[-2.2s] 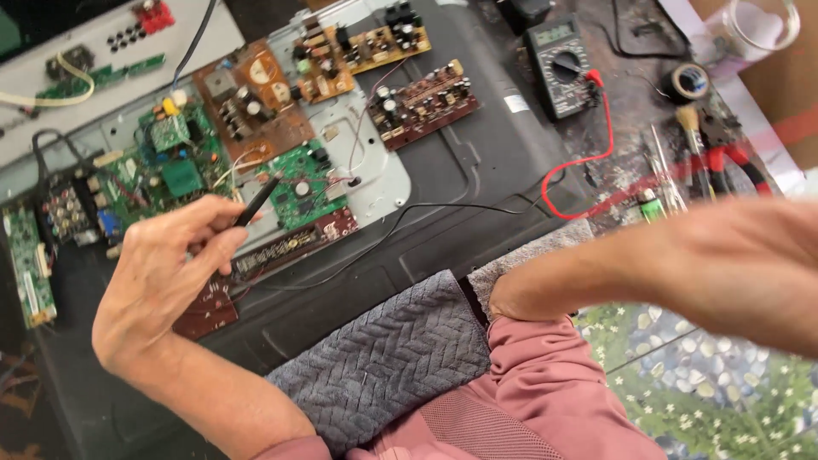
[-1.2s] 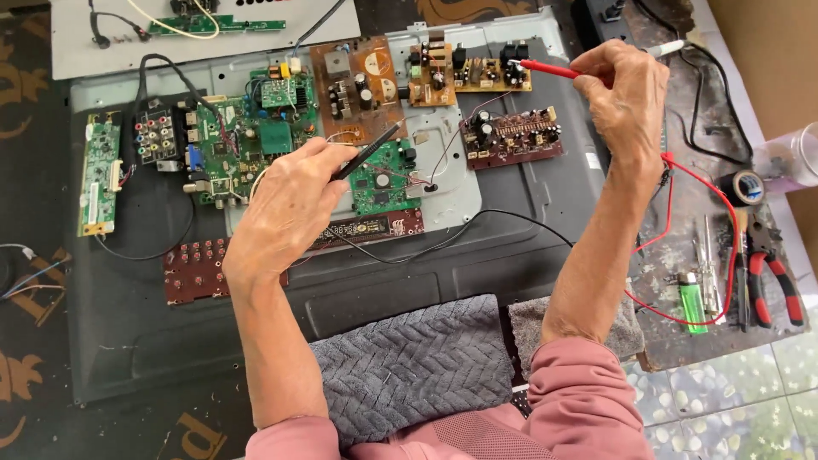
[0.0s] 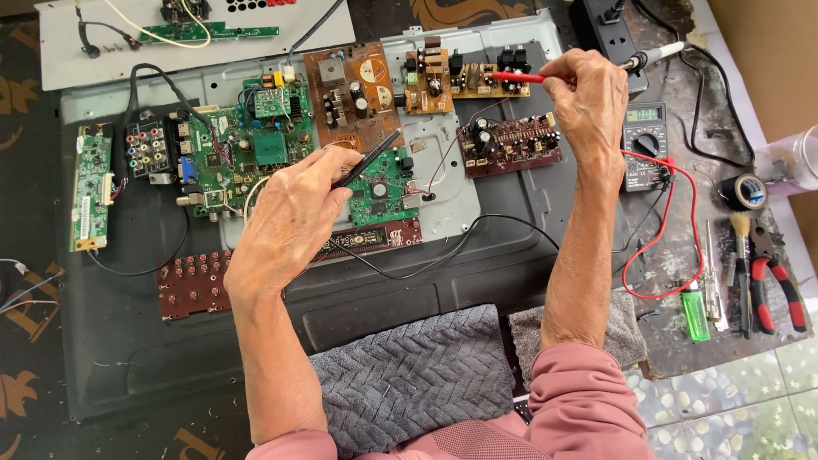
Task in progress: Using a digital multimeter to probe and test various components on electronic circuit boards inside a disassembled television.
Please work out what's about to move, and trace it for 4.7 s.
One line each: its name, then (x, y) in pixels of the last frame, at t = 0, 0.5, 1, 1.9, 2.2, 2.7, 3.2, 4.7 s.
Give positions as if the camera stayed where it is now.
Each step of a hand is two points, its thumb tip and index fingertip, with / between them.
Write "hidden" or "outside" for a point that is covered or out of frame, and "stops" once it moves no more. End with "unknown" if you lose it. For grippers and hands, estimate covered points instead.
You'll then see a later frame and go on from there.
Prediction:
black multimeter probe: (364, 164) (366, 162) (365, 164) (369, 165) (370, 164) (374, 169) (385, 176) (486, 161)
red multimeter probe: (521, 78) (520, 75) (540, 61) (556, 71) (557, 69) (553, 78) (550, 76) (543, 88)
left hand: (342, 190)/(359, 164) (347, 189)/(361, 165) (345, 190)/(360, 164) (345, 196)/(362, 168) (347, 194)/(365, 167) (357, 188)/(373, 172) (359, 184)/(374, 176) (447, 182)/(466, 183)
right hand: (547, 79)/(539, 70) (542, 77)/(537, 69) (570, 68)/(562, 62) (576, 81)/(576, 75) (578, 79)/(575, 76) (574, 86)/(572, 82) (571, 83)/(570, 76) (567, 90)/(568, 82)

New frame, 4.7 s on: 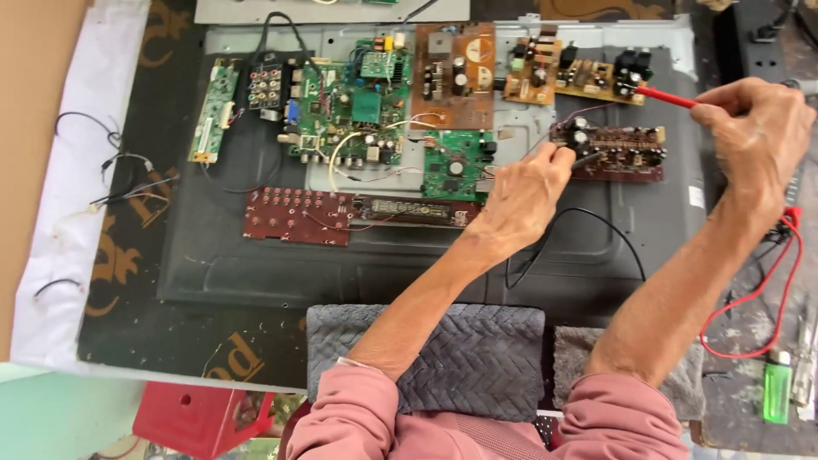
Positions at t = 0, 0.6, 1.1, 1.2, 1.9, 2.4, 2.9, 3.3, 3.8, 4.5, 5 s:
red multimeter probe: (668, 98) (672, 88) (683, 89) (683, 89) (684, 81) (683, 81) (685, 79) (682, 80) (691, 78) (696, 93) (710, 80)
left hand: (534, 174)/(554, 179) (535, 178)/(559, 170) (543, 162)/(549, 178) (538, 166)/(548, 178) (535, 170)/(547, 176) (546, 174)/(553, 173) (552, 171)/(556, 173) (543, 168)/(550, 176) stops
right hand: (698, 106)/(702, 97) (697, 102)/(698, 89) (711, 103)/(709, 92) (711, 104)/(710, 92) (711, 101)/(708, 92) (709, 98)/(710, 90) (711, 95)/(709, 90) (708, 97)/(706, 92) (719, 98)/(715, 90) (728, 112)/(723, 101) (740, 99)/(738, 86)

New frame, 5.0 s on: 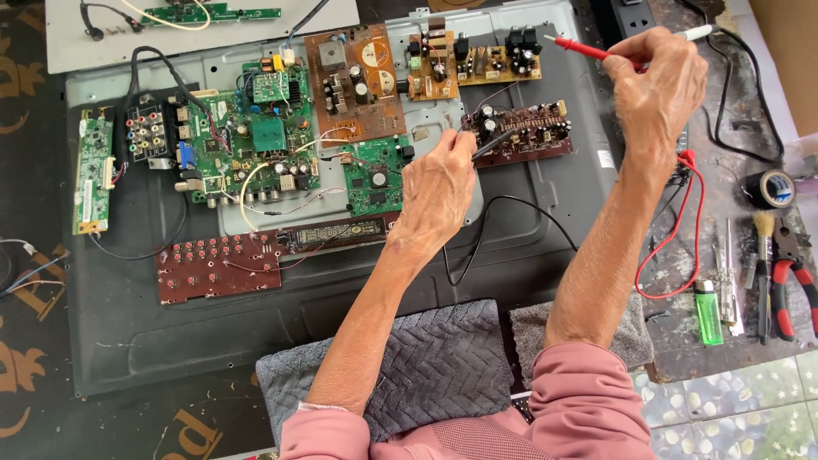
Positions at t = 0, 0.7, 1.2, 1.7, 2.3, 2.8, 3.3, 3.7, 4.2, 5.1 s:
black multimeter probe: (489, 146) (463, 136) (414, 110) (414, 116) (411, 119) (413, 118) (394, 117) (361, 118) (348, 107) (371, 146)
red multimeter probe: (585, 50) (539, 106) (489, 55) (474, 53) (473, 58) (474, 53) (474, 54) (474, 53) (473, 53) (444, 125)
left hand: (458, 161)/(462, 162) (437, 156)/(441, 150) (401, 135)/(397, 127) (402, 140)/(397, 129) (391, 144)/(392, 132) (390, 144)/(394, 133) (380, 141)/(379, 129) (346, 144)/(342, 132) (338, 136)/(331, 126) (344, 161)/(349, 157)
right hand: (614, 63)/(609, 52) (569, 101)/(565, 98) (512, 64)/(517, 58) (496, 65)/(497, 59) (499, 67)/(495, 61) (496, 64)/(496, 57) (496, 65)/(495, 59) (497, 67)/(495, 59) (498, 67)/(496, 60) (473, 120)/(462, 118)

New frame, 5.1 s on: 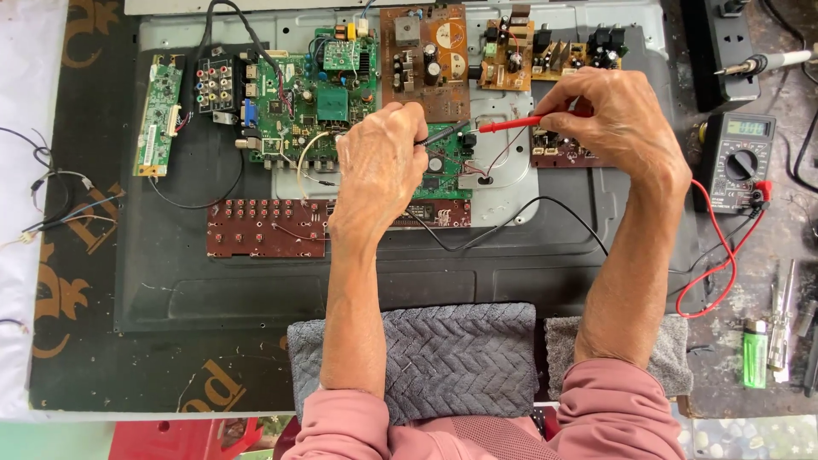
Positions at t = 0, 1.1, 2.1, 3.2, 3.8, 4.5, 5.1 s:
black multimeter probe: (437, 135) (437, 135) (440, 132) (447, 107) (397, 189) (396, 179) (395, 180)
red multimeter probe: (514, 124) (509, 124) (515, 130) (473, 126) (486, 130) (475, 137) (473, 134)
left hand: (406, 147)/(413, 144) (402, 146)/(409, 149) (407, 145)/(415, 140) (423, 135)/(425, 116) (381, 213)/(382, 208) (376, 199)/(381, 188) (374, 199)/(380, 191)
right hand: (546, 122)/(535, 119) (545, 121)/(534, 117) (544, 123)/(538, 117) (506, 125)/(497, 120) (519, 128)/(511, 123) (508, 133)/(500, 131) (505, 131)/(496, 128)

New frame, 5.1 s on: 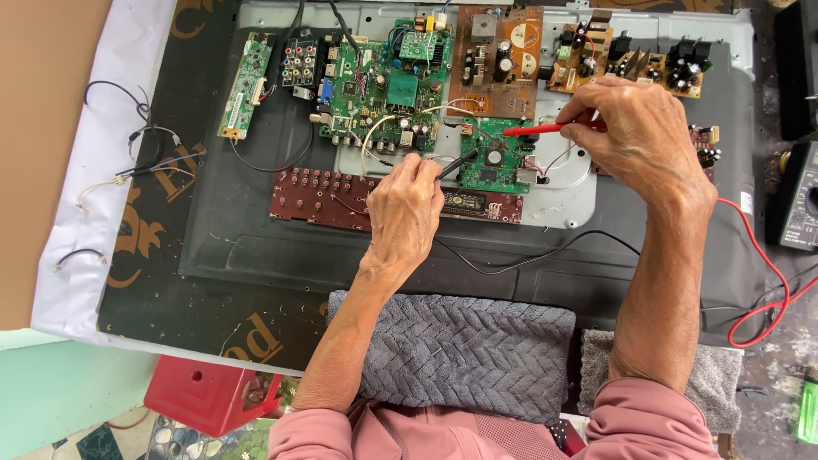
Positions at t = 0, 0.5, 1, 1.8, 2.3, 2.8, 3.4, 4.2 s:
black multimeter probe: (452, 166) (457, 161) (448, 186) (397, 192) (379, 172) (377, 169) (389, 145) (388, 151)
red multimeter probe: (537, 129) (536, 132) (541, 117) (480, 119) (444, 120) (439, 131) (437, 128) (438, 122)
left hand: (429, 182)/(436, 175) (431, 179)/(433, 171) (430, 201)/(434, 191) (396, 218)/(395, 205) (385, 204)/(381, 198) (381, 203)/(376, 196) (384, 172)/(379, 164) (383, 178)/(376, 169)
right hand: (570, 129)/(561, 125) (567, 132)/(560, 130) (587, 121)/(572, 117) unknown

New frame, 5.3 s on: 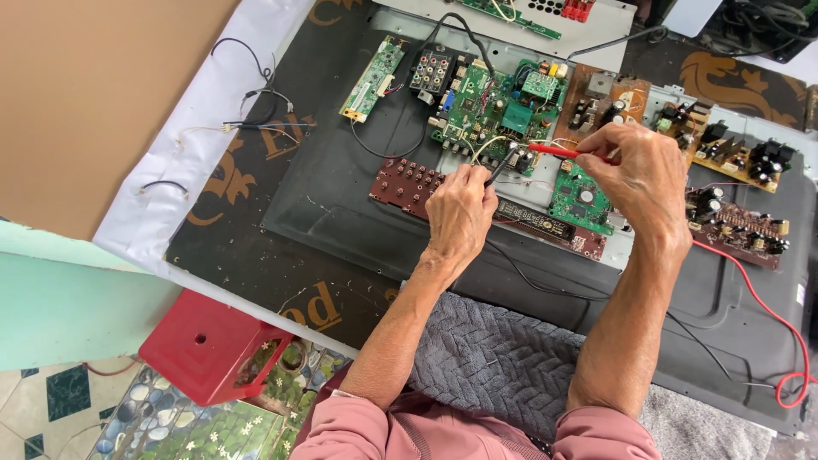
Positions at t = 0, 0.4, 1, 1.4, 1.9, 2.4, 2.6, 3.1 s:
black multimeter probe: (498, 169) (499, 171) (501, 172) (501, 172) (469, 173) (451, 159) (453, 157) (459, 142)
red multimeter probe: (557, 152) (561, 157) (561, 156) (559, 158) (558, 140) (534, 140) (531, 140) (538, 136)
left hand: (488, 188)/(484, 183) (482, 188)/(482, 186) (481, 190)/(482, 189) (486, 192)/(483, 190) (466, 179)/(467, 174) (449, 180)/(443, 171) (451, 176)/(445, 167) (453, 163)/(448, 155)
right hand: (583, 158)/(578, 153) (589, 162)/(582, 157) (592, 161)/(580, 157) (587, 162)/(579, 158) (581, 147)/(581, 141) (559, 153)/(556, 144) (553, 152)/(550, 143) (560, 147)/(553, 137)

